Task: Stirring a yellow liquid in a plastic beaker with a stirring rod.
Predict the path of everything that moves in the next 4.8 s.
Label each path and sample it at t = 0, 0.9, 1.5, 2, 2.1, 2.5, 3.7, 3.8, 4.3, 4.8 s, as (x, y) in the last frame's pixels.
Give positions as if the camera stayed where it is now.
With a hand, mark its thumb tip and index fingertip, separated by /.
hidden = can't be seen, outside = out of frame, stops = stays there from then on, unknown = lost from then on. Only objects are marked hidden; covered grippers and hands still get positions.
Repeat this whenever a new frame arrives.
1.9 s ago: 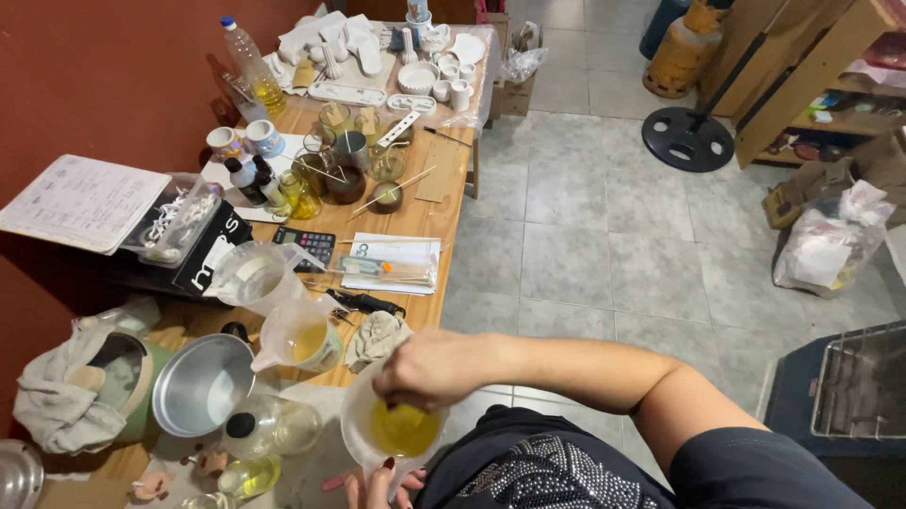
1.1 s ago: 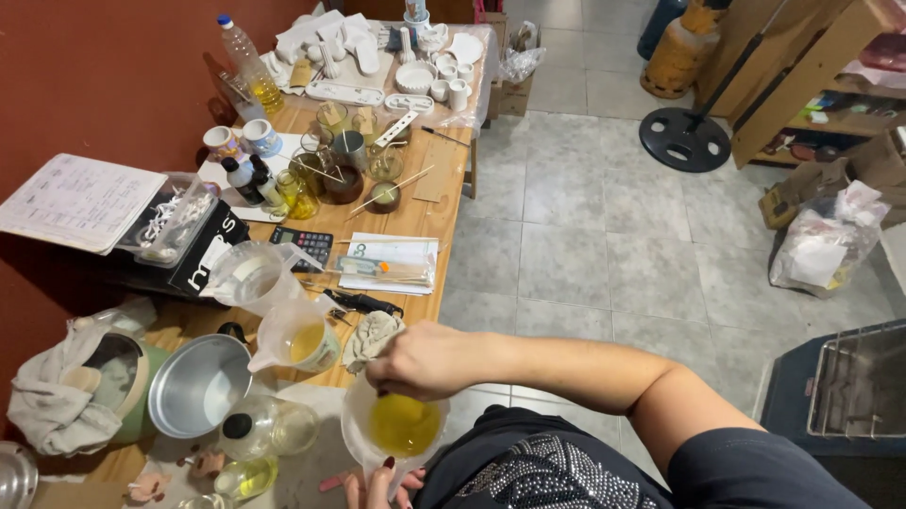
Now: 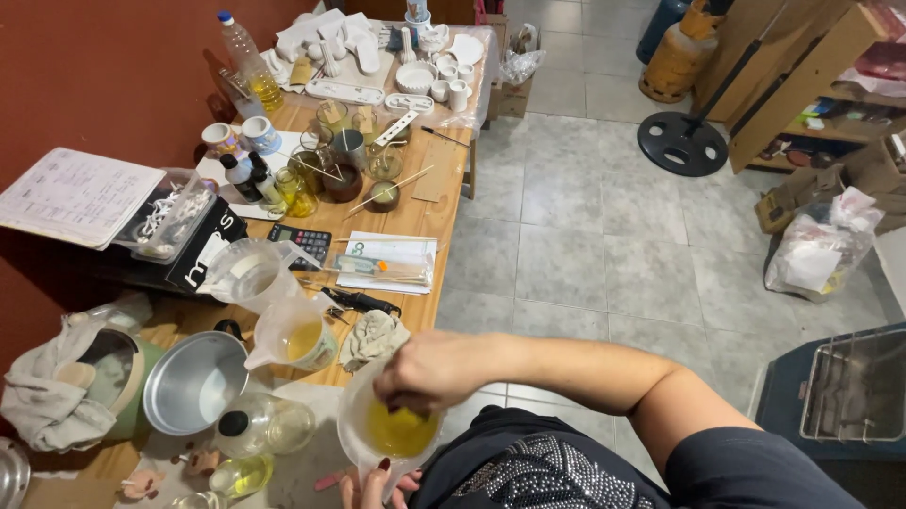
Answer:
left hand: (383, 470)/(388, 466) (387, 472)/(386, 465) (379, 466)/(387, 468) (392, 476)/(395, 473) (379, 473)/(381, 472) (380, 476)/(393, 480) (395, 477)/(420, 483) (394, 477)/(419, 482) (389, 477)/(412, 485) (389, 475)/(412, 487)
right hand: (393, 414)/(389, 403) (375, 415)/(372, 404) (396, 413)/(393, 400) (377, 408)/(376, 395) (376, 428)/(374, 416) (379, 436)/(374, 424) (386, 407)/(380, 400) (387, 406)/(383, 400) (390, 412)/(384, 405) (381, 413)/(376, 405)

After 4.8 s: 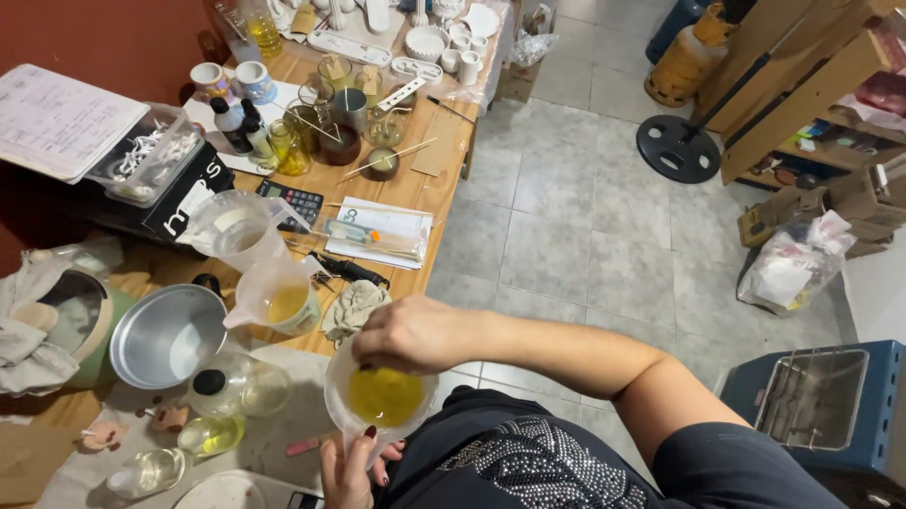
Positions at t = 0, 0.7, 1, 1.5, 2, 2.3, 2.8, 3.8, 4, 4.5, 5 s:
translucent plastic beaker of yellow liquid: (379, 390) (379, 392) (377, 392) (382, 388) (388, 393) (388, 392) (398, 384) (424, 373) (419, 372) (418, 377) (412, 363)
metal stirring tool with dark handle: (367, 369) (364, 388) (364, 389) (398, 371) (382, 393) (387, 397) (387, 375) (427, 369) (454, 363) (424, 352) (426, 382)
left hand: (365, 436)/(386, 450) (366, 435)/(386, 450) (364, 434)/(385, 446) (368, 434)/(390, 449) (380, 439)/(402, 454) (380, 439)/(402, 448) (393, 429)/(416, 445) (427, 414)/(453, 427) (423, 417)/(449, 430) (421, 421)/(447, 430) (418, 406)/(444, 419)
right hand: (373, 374)/(369, 364) (373, 384)/(366, 375) (373, 387)/(366, 376) (387, 379)/(380, 365) (387, 386)/(381, 381) (391, 384)/(382, 379) (396, 375)/(392, 368) (437, 372)/(428, 362) (444, 367)/(439, 359) (417, 357)/(414, 349) (427, 366)/(420, 359)

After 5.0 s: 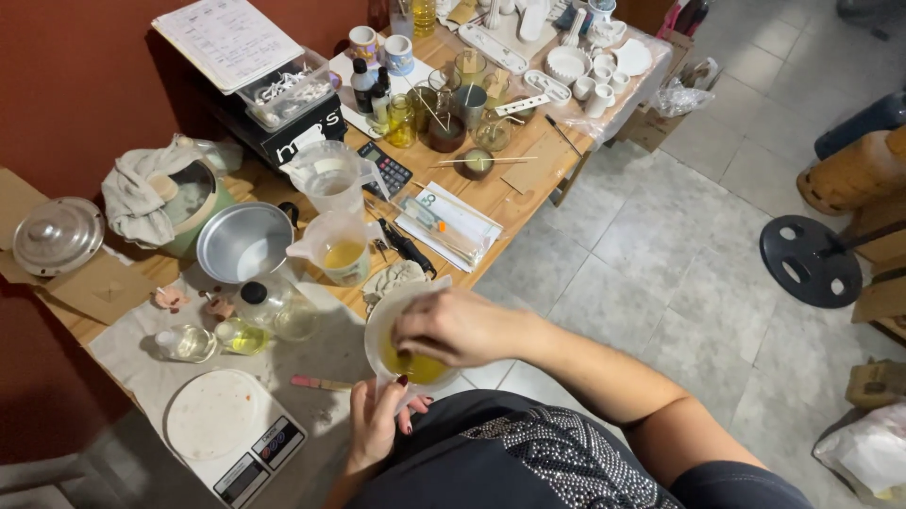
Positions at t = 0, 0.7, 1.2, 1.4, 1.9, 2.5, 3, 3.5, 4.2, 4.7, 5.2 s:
metal stirring tool with dark handle: (405, 358) (398, 336) (418, 357) (399, 322) (398, 366) (387, 327) (408, 363) (407, 320) (401, 328) (415, 330) (411, 334)
right hand: (412, 344)/(408, 335) (406, 332)/(404, 323) (416, 352)/(416, 342) (406, 326)/(405, 319) (404, 347)/(401, 340) (396, 332)/(393, 323) (411, 349)/(405, 341) (414, 319)/(407, 312) (409, 328)/(404, 321) (418, 332)/(414, 325) (418, 336)/(414, 332)

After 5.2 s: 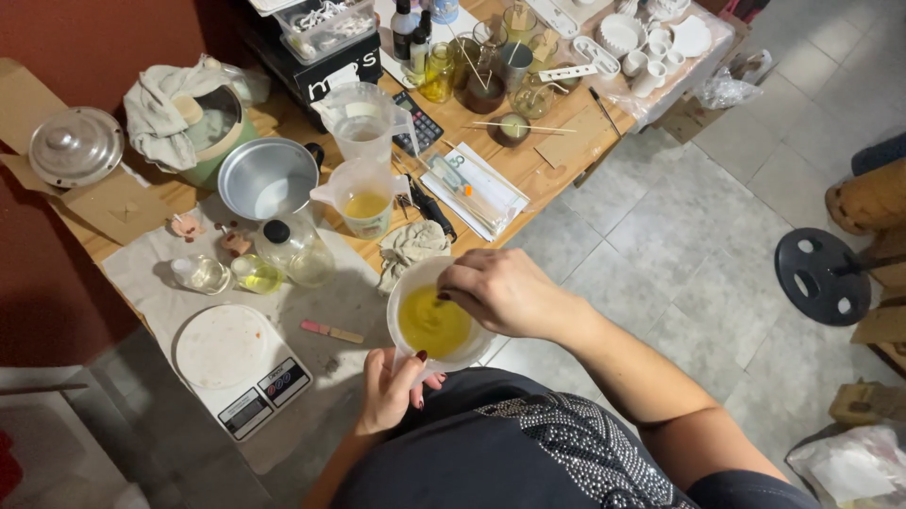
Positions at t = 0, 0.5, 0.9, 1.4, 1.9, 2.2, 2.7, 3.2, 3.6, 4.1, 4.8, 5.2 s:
metal stirring tool with dark handle: (440, 300) (431, 303) (444, 331) (421, 317) (416, 317) (434, 323) (423, 320) (425, 295) (423, 320) (432, 291) (440, 296) (419, 292)
right hand: (447, 303)/(444, 298) (443, 304)/(438, 300) (451, 320)/(445, 311) (437, 317)/(427, 302) (429, 312)/(423, 301) (436, 307)/(433, 298) (434, 308)/(430, 296) (431, 302)/(428, 292) (432, 308)/(430, 296) (438, 295)/(435, 286) (439, 296)/(435, 290) (431, 302)/(427, 294)

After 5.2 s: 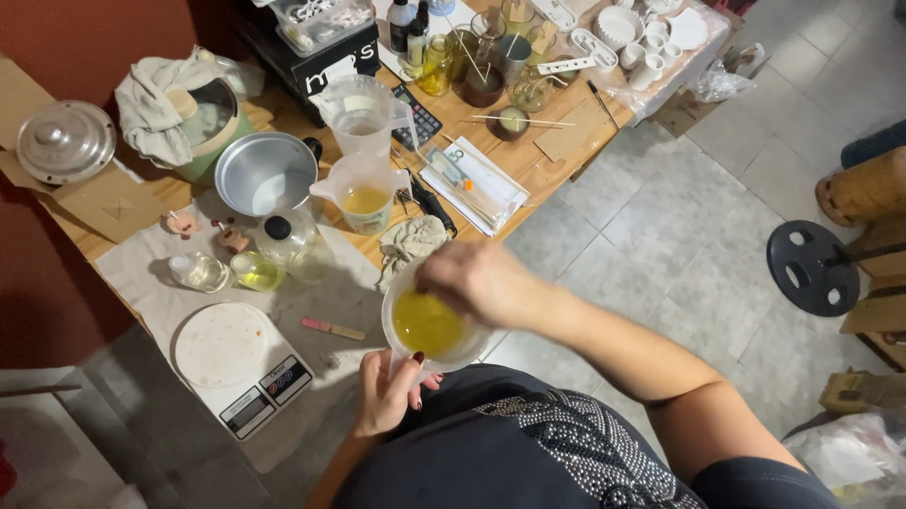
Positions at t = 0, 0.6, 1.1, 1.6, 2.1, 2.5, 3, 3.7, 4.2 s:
translucent plastic beaker of yellow liquid: (433, 315) (437, 314) (438, 314) (436, 316) (426, 314) (425, 312) (424, 296) (405, 306) (379, 316)
metal stirring tool with dark handle: (423, 290) (455, 307) (420, 303) (455, 311) (423, 285) (415, 278) (425, 300) (409, 260) (404, 339)
left hand: (416, 357)/(431, 371) (419, 358)/(433, 374) (420, 358)/(433, 376) (417, 358)/(433, 372) (415, 364)/(423, 363) (416, 360)/(421, 363) (404, 336)/(420, 354) (367, 350)/(382, 359) (344, 371)/(340, 364)
right hand: (435, 300)/(431, 292) (446, 301)/(444, 296) (432, 308)/(430, 296) (449, 305)/(446, 296) (445, 313)/(438, 302) (438, 301)/(436, 290) (432, 289)/(426, 280) (451, 281)/(449, 273) (449, 401)/(434, 374)

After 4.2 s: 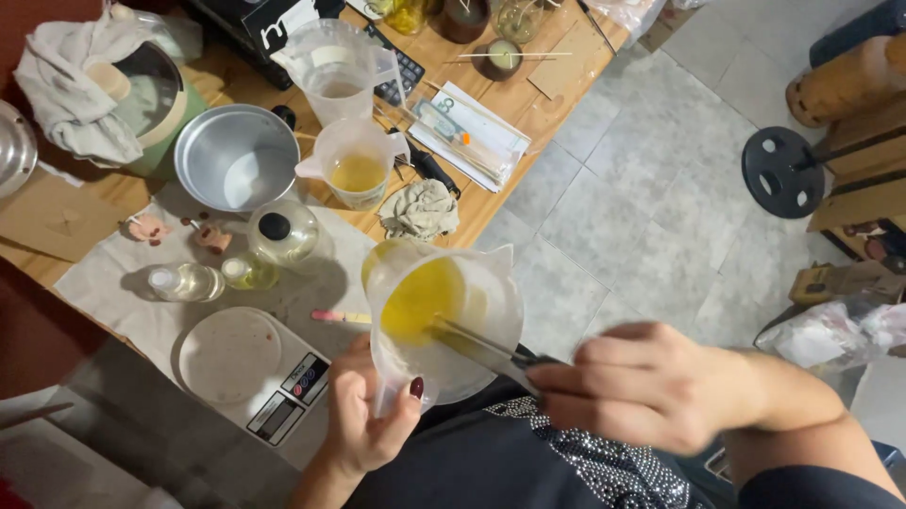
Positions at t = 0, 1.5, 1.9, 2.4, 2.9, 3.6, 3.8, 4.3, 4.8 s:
translucent plastic beaker of yellow liquid: (440, 320) (416, 139) (411, 143) (418, 137) (421, 138) (437, 233) (453, 263) (471, 285) (503, 288)
metal stirring tool with dark handle: (507, 362) (410, 107) (439, 117) (438, 92) (441, 99) (425, 217) (482, 253) (481, 282) (540, 267)
left hand: (415, 387)/(409, 380) (370, 157)/(396, 201) (366, 159)/(399, 193) (366, 158)/(396, 194) (368, 164)/(405, 188) (398, 279)/(418, 301) (422, 314)/(440, 326) (456, 338)/(470, 350) (494, 337)/(504, 336)
right hand: (577, 428)/(558, 402) (387, 47)/(408, 38) (398, 38)/(412, 32) outside outside/(409, 5) (434, 184)/(431, 177) (466, 248)/(464, 235) (502, 277)/(497, 266) (542, 265)/(539, 256)

